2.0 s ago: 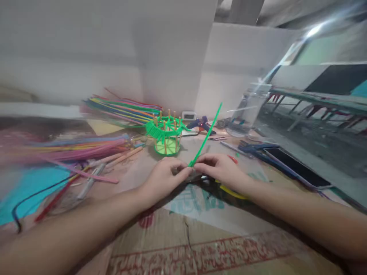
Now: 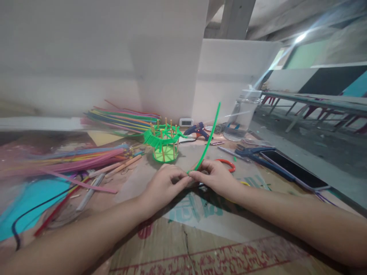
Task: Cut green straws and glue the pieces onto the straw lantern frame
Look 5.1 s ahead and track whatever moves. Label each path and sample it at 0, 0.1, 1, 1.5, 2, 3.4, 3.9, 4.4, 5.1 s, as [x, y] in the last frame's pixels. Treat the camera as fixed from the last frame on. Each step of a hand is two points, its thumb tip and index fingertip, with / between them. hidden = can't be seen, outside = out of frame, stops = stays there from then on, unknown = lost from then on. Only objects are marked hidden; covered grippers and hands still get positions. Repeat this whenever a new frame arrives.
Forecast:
long green straw: [210, 140] [212, 140] [207, 137] [192, 95] [202, 120] [200, 129] [196, 152] [196, 152] [183, 167]
scissors with yellow and red handles: [221, 174] [221, 174] [213, 183] [223, 164] [222, 172] [221, 182] [220, 172] [208, 189] [205, 190]
short green straw piece: [189, 173] [189, 173] [189, 170] [176, 145] [183, 155] [186, 163] [188, 165] [178, 161] [179, 160]
short green straw piece: hidden hidden hidden hidden hidden hidden [192, 166] [180, 160] [181, 160]
left hand: [193, 178]/[189, 185] [193, 178]/[189, 186] [189, 175]/[186, 183] [177, 152]/[172, 163] [182, 161]/[177, 171] [183, 169]/[188, 174] [188, 170]/[184, 179] [181, 165]/[179, 173] [181, 165]/[180, 173]
right hand: [189, 173]/[190, 177] [189, 173]/[191, 177] [226, 189]/[208, 176] [222, 173]/[211, 160] [226, 190]/[210, 175] [213, 198]/[213, 186] [214, 185]/[208, 170] [218, 193]/[199, 184] [190, 163]/[186, 164]

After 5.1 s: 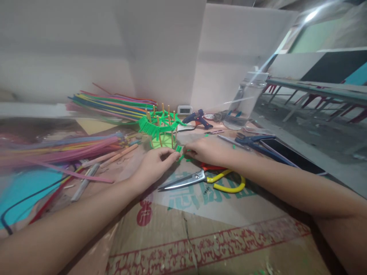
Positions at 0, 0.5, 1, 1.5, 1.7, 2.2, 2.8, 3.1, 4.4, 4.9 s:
long green straw: [182, 155] [201, 117] [204, 129] [211, 127] [208, 128] [202, 125] [204, 131] [209, 127] [212, 132] [216, 130]
short green straw piece: [178, 149] [179, 154] [179, 155] [187, 162] [187, 162] [189, 163] [188, 165] [188, 163] [189, 165] [187, 162]
short green straw piece: [180, 149] [183, 165] stops
left hand: [180, 154]/[179, 162] [180, 157]/[179, 157] [180, 156]/[179, 159] [188, 163]/[188, 167] [187, 164]/[186, 167] [187, 166]/[188, 161] [187, 169]/[188, 160] [190, 169]/[188, 155] [191, 173]/[189, 173] [188, 165]/[183, 179]
right hand: [189, 152]/[185, 153] [196, 145]/[196, 136] [190, 162]/[193, 166] [186, 162]/[192, 166] [187, 163]/[191, 170] [187, 160]/[192, 165] [187, 163]/[192, 169] [188, 160]/[192, 165] [188, 159]/[192, 165] [186, 163]/[191, 167]

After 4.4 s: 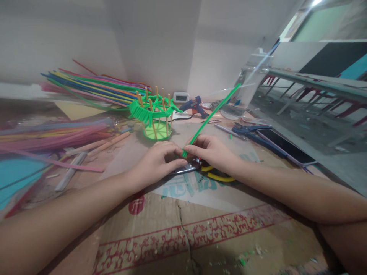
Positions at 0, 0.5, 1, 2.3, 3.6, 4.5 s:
long green straw: [211, 116] [216, 113] [214, 114] [212, 114] [205, 107] [208, 46]
scissors with yellow and red handles: [200, 167] [200, 167] [200, 167] [200, 167] [200, 166] [222, 147]
short green straw piece: [184, 154] [183, 150] [183, 151] [183, 152] [181, 147] [169, 123]
left hand: [186, 162]/[184, 162] [183, 153]/[178, 168] [183, 156]/[179, 168] [183, 156]/[177, 169] [184, 153]/[180, 161] [173, 129]/[170, 137]
right hand: [183, 148]/[188, 153] [181, 151]/[186, 155] [180, 152]/[187, 156] [180, 151]/[187, 155] [217, 169]/[196, 162] [215, 164]/[208, 148]

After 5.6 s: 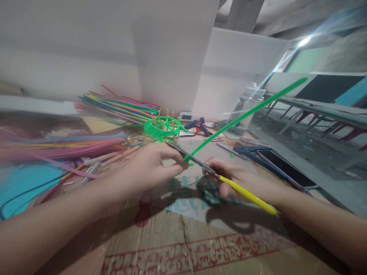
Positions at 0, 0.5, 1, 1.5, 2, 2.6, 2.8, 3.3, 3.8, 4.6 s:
long green straw: [241, 118] [234, 118] [228, 123] [237, 119] [232, 118] [231, 120] [219, 125] [194, 142] [194, 142] [184, 154]
scissors with yellow and red handles: [218, 176] [218, 177] [219, 177] [219, 178] [220, 178] [219, 178] [219, 179] [217, 176] [200, 176] [200, 175]
short green straw piece: [186, 159] [186, 158] [186, 159] [187, 160] [187, 160] [187, 161] [186, 161] [186, 161] [179, 153] [182, 158]
short green straw piece: hidden hidden hidden hidden hidden hidden hidden [188, 161] [181, 152] [189, 156]
left hand: [179, 166]/[187, 171] [182, 165]/[186, 169] [183, 166]/[187, 170] [182, 168]/[186, 173] [186, 168]/[185, 174] [181, 168]/[188, 173] [181, 168]/[187, 173] [188, 167]/[181, 175] [181, 157]/[178, 167] [180, 159]/[179, 162]
right hand: [213, 194]/[205, 177] [218, 192]/[206, 177] [215, 196]/[206, 177] [217, 199]/[204, 178] [221, 200]/[203, 176] [214, 198]/[204, 177] [212, 196]/[206, 180] [210, 187]/[207, 177] [207, 185]/[194, 169] [189, 150]/[188, 150]

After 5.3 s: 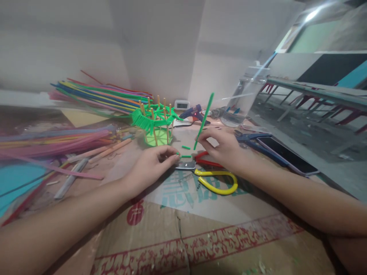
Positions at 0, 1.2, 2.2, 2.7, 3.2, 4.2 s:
long green straw: [204, 121] [153, 191] [193, 124] [162, 133] [187, 119] [197, 130]
short green straw piece: [178, 155] hidden [182, 158] [183, 159] stops
left hand: [180, 158]/[179, 160] [179, 154]/[178, 157] [182, 159]/[180, 163] [181, 158]/[178, 161] [186, 166]/[183, 165] [185, 168]/[181, 169]
right hand: [201, 142]/[199, 143] [184, 168]/[182, 167] [181, 160]/[185, 159] [179, 163]/[181, 159] [184, 157]/[187, 158] [183, 156]/[189, 160]

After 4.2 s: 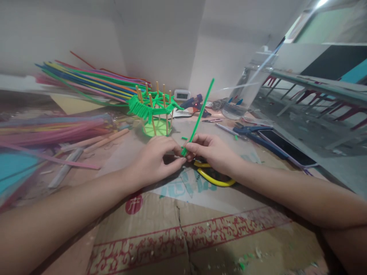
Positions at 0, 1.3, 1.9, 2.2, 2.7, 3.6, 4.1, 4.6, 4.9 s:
long green straw: [200, 117] [204, 113] [206, 112] [203, 116] [205, 119] [209, 115] [199, 105] [206, 78] [191, 8]
scissors with yellow and red handles: [197, 163] [197, 163] [197, 163] [197, 163] [197, 163] [197, 163] [195, 158] [197, 158] [215, 137]
short green straw piece: [183, 152] hidden hidden [182, 150] [184, 153] [181, 147] [179, 144] [179, 131] [160, 105]
left hand: [185, 159]/[180, 159] [187, 161]/[182, 159] [184, 157]/[183, 160] [183, 155]/[181, 162] [186, 162]/[181, 160] [186, 158]/[181, 161] [181, 148]/[176, 155] [181, 138]/[171, 150] [165, 116]/[158, 130]
right hand: [183, 146]/[189, 151] [180, 153]/[188, 157] [181, 151]/[188, 155] [182, 151]/[182, 150] [183, 148]/[190, 152] [182, 150]/[187, 154] [205, 161]/[193, 146] [208, 163]/[193, 156] [205, 151]/[200, 136]

